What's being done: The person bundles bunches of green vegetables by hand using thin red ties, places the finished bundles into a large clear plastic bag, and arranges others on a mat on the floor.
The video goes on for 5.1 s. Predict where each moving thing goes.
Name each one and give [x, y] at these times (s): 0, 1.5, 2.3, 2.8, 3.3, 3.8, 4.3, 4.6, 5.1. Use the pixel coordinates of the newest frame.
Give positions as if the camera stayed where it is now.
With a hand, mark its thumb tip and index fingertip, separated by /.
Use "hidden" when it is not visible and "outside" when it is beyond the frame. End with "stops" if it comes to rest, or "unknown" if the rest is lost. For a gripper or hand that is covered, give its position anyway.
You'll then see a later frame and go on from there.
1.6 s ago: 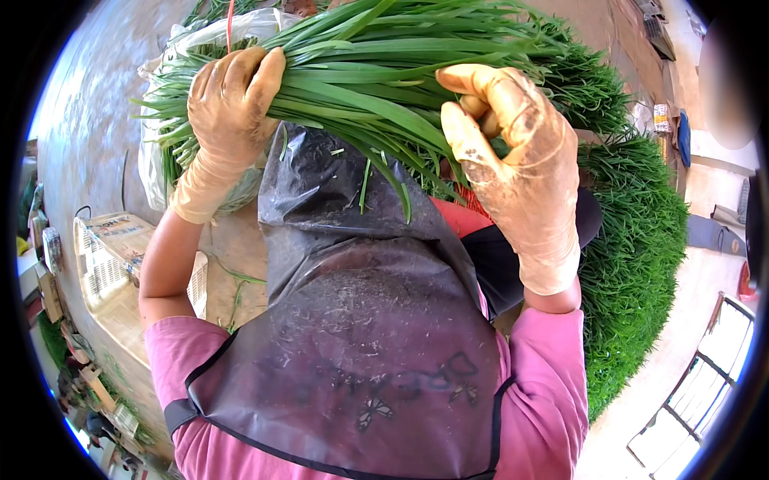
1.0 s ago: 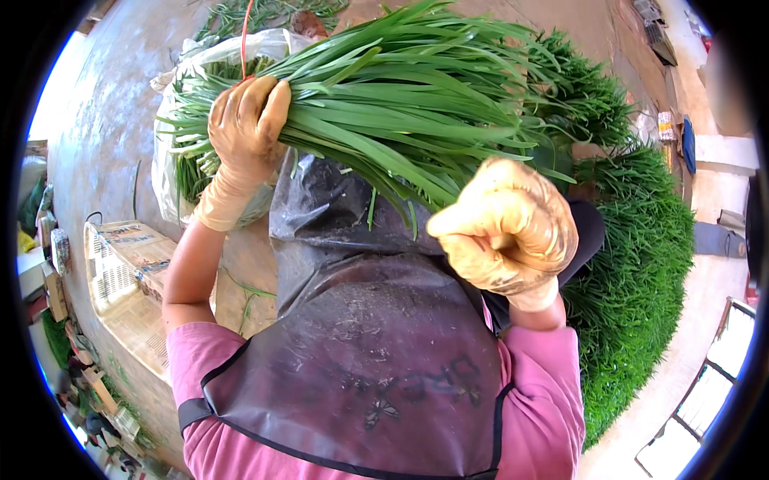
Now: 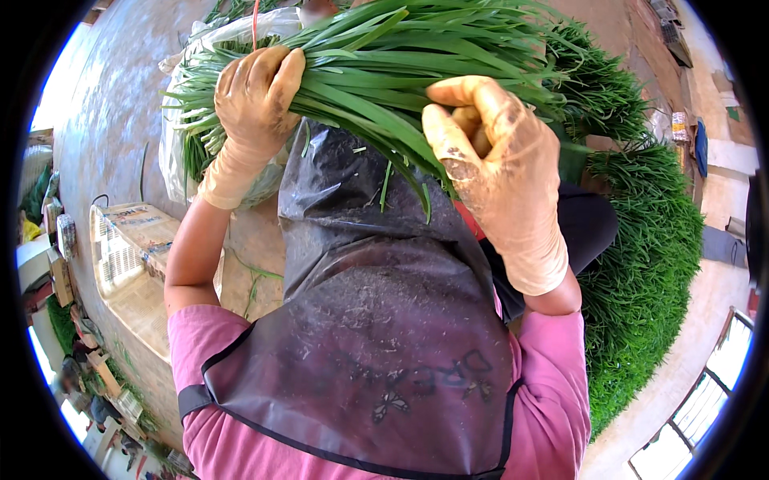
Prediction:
tied bunch of green chives: [373, 72] outside [540, 29] [646, 159] [612, 149] [614, 154] [608, 166] stops
left hand: [302, 84]/[304, 46] [400, 20]/outside [501, 76]/[497, 56] [496, 85]/[489, 68] [460, 94]/[455, 85] [463, 103]/[458, 93] [445, 110]/[437, 99] [403, 119]/[392, 105] [422, 123]/[412, 108]
right hand: [436, 119]/[444, 107] [437, 25]/outside [606, 43]/[604, 10] [673, 145]/[680, 144] [613, 151]/[624, 159] [609, 162]/[616, 168] [476, 206]/[484, 203] [463, 201]/[469, 201] [516, 188]/[515, 186]

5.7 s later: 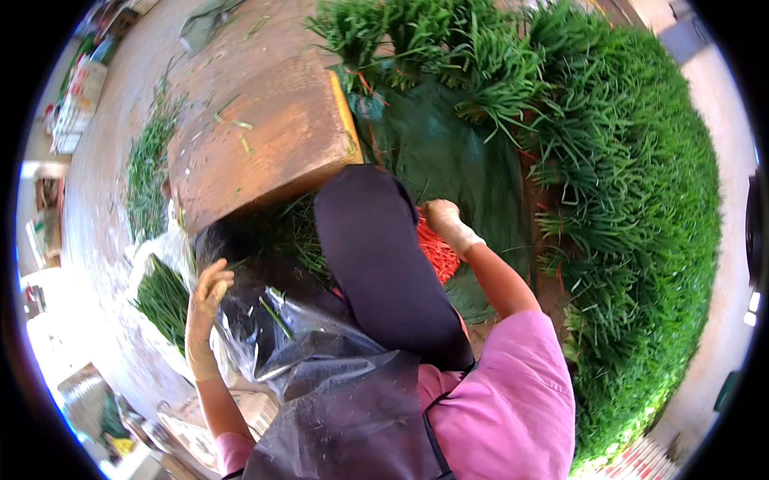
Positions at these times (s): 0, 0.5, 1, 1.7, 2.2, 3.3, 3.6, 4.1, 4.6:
thin red tie: [422, 211] [299, 114] [233, 163] [217, 177] stops
loose bunch of green chives: hidden hidden hidden hidden hidden [207, 305] [205, 314] [214, 315] [224, 318]
left hand: [225, 284]/[223, 263] [200, 325]/[193, 311] [199, 331]/[177, 346] [207, 327]/[194, 330] [191, 336]/[194, 336] [179, 331]/[193, 330] [199, 335]/[197, 328] [236, 339]/[216, 339] [254, 357]/[242, 353]
right hand: [428, 214]/[427, 213] [292, 55]/[286, 52] [250, 149]/[269, 143] [192, 323]/[166, 338] [202, 316]/[190, 319] [203, 311]/[200, 313] [199, 321]/[199, 321] [220, 342]/[195, 346] [229, 334]/[215, 341]

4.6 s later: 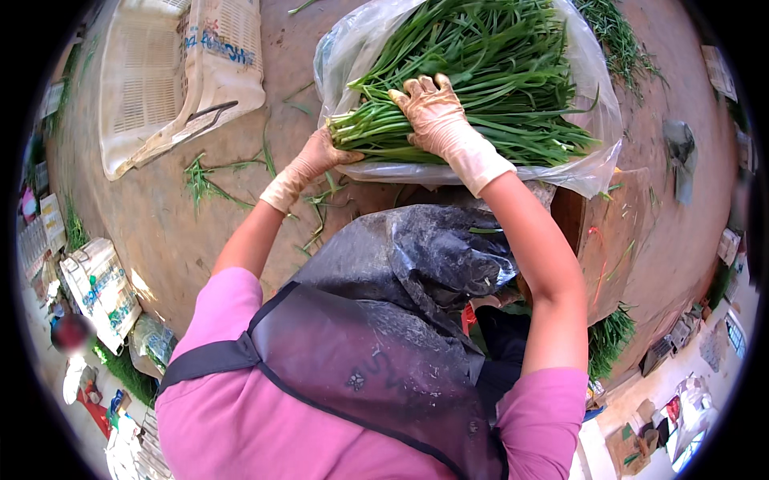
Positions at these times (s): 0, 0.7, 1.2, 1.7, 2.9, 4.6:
loose bunch of green chives: [439, 130] [443, 123] [476, 42] [490, 73] hidden [633, 262]
left hand: [363, 158]/[358, 119] [359, 130]/[362, 110] [332, 158]/[324, 109] [495, 123]/[460, 11] [475, 86]/[490, 54] [642, 281]/[661, 270]
right hand: [413, 135]/[397, 92] [402, 109]/[376, 78] [457, 53]/[472, 18] [497, 121]/[511, 40] unknown

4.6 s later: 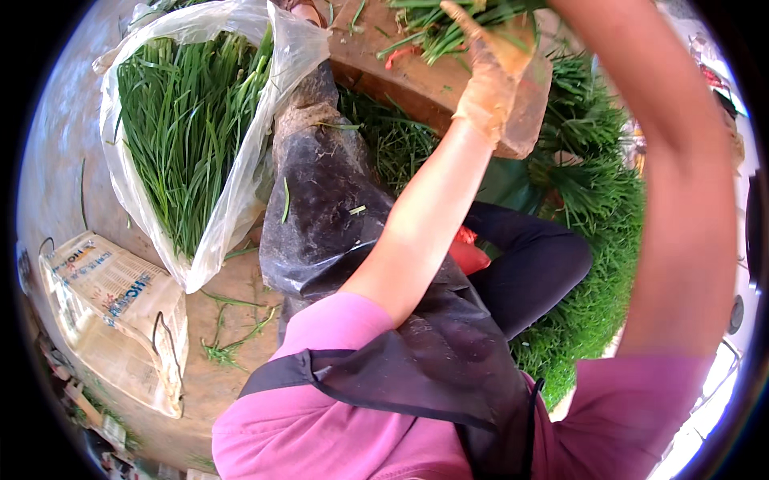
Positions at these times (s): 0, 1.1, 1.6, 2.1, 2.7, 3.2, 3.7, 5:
loose bunch of green chives: [463, 18] [603, 204] [365, 271] [314, 279] [294, 291] [311, 292] [304, 266] [292, 220]
left hand: [502, 15]/outside [543, 266]/[572, 175] [352, 358]/[351, 325] [300, 378]/[303, 342] [291, 391]/[285, 353] [273, 388]/[273, 359] [206, 384]/[211, 298] [136, 306]/[193, 208]
right hand: [533, 71]/[500, 39] [592, 230]/[611, 179] [451, 200]/[459, 135] [372, 274]/[351, 237] [358, 200]/[366, 154] [416, 143]/[420, 125] [491, 145]/[468, 146] [416, 199]/[399, 190]

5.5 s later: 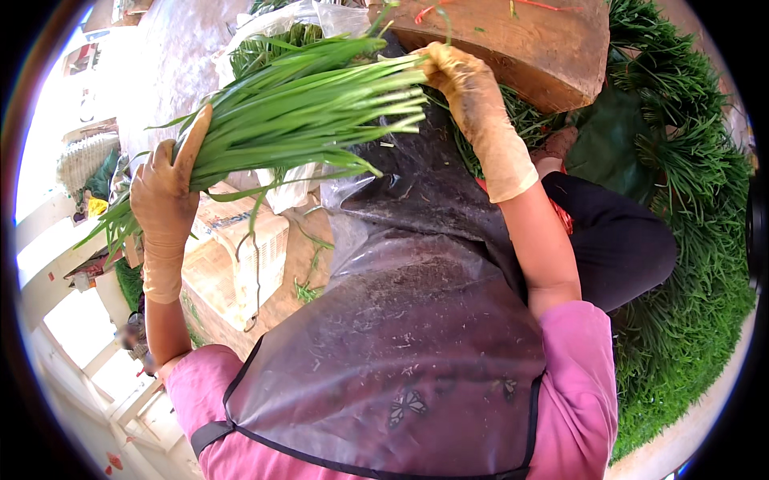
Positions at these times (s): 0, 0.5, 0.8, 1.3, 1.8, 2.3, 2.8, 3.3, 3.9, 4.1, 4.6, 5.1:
loose bunch of green chives: [288, 120] [306, 155] [290, 163] [297, 166] [292, 175] [305, 132] [359, 131] [306, 112] [371, 131] [346, 165] [354, 182] [357, 185]
left hand: [175, 178]/[200, 115] [185, 175]/[210, 147] [173, 178]/[195, 159] [183, 175]/[205, 162] [177, 184]/[195, 162] [200, 161]/[208, 100] [257, 208]/[263, 172] [225, 208]/[228, 171] [306, 231]/[320, 215] [307, 250]/[317, 239] [317, 264]/[328, 242] [316, 268]/[331, 251]
right hand: [434, 50]/[416, 53] [399, 100]/[386, 86] [450, 104]/[446, 96] [413, 95]/[397, 97] [387, 112]/[376, 103] [435, 77]/[422, 64] [517, 82]/[428, 99] [484, 76]/[467, 68] [511, 61]/[481, 40] [459, 105]/[457, 92] [476, 102]/[470, 96] [437, 104]/[440, 100]

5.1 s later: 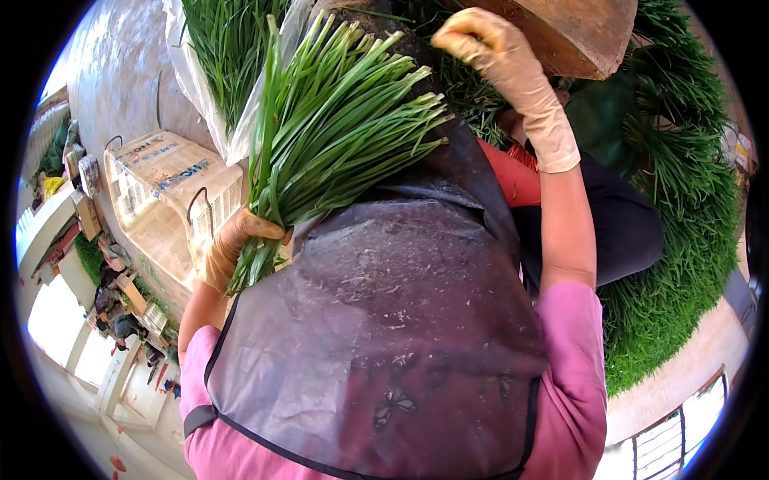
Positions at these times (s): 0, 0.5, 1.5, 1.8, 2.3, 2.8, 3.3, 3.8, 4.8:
loose bunch of green chives: [324, 134] [326, 132] [324, 133] [322, 131] [320, 134] [321, 131] [321, 134] [314, 124] [300, 113]
left hand: [279, 236]/[294, 213] [283, 232]/[296, 208] [284, 230]/[299, 216] [282, 228]/[301, 217] [285, 230]/[304, 219] [283, 232]/[304, 214] [284, 232]/[299, 225] [277, 234]/[295, 223] [253, 243]/[258, 198]
right hand: [441, 46]/[443, 41] [441, 38]/[441, 25] [464, 70]/[477, 56] [436, 56]/[440, 46] [416, 74]/[428, 59] [400, 103]/[412, 64] [422, 56]/[422, 44] [405, 123]/[402, 119] [458, 47]/[437, 36]

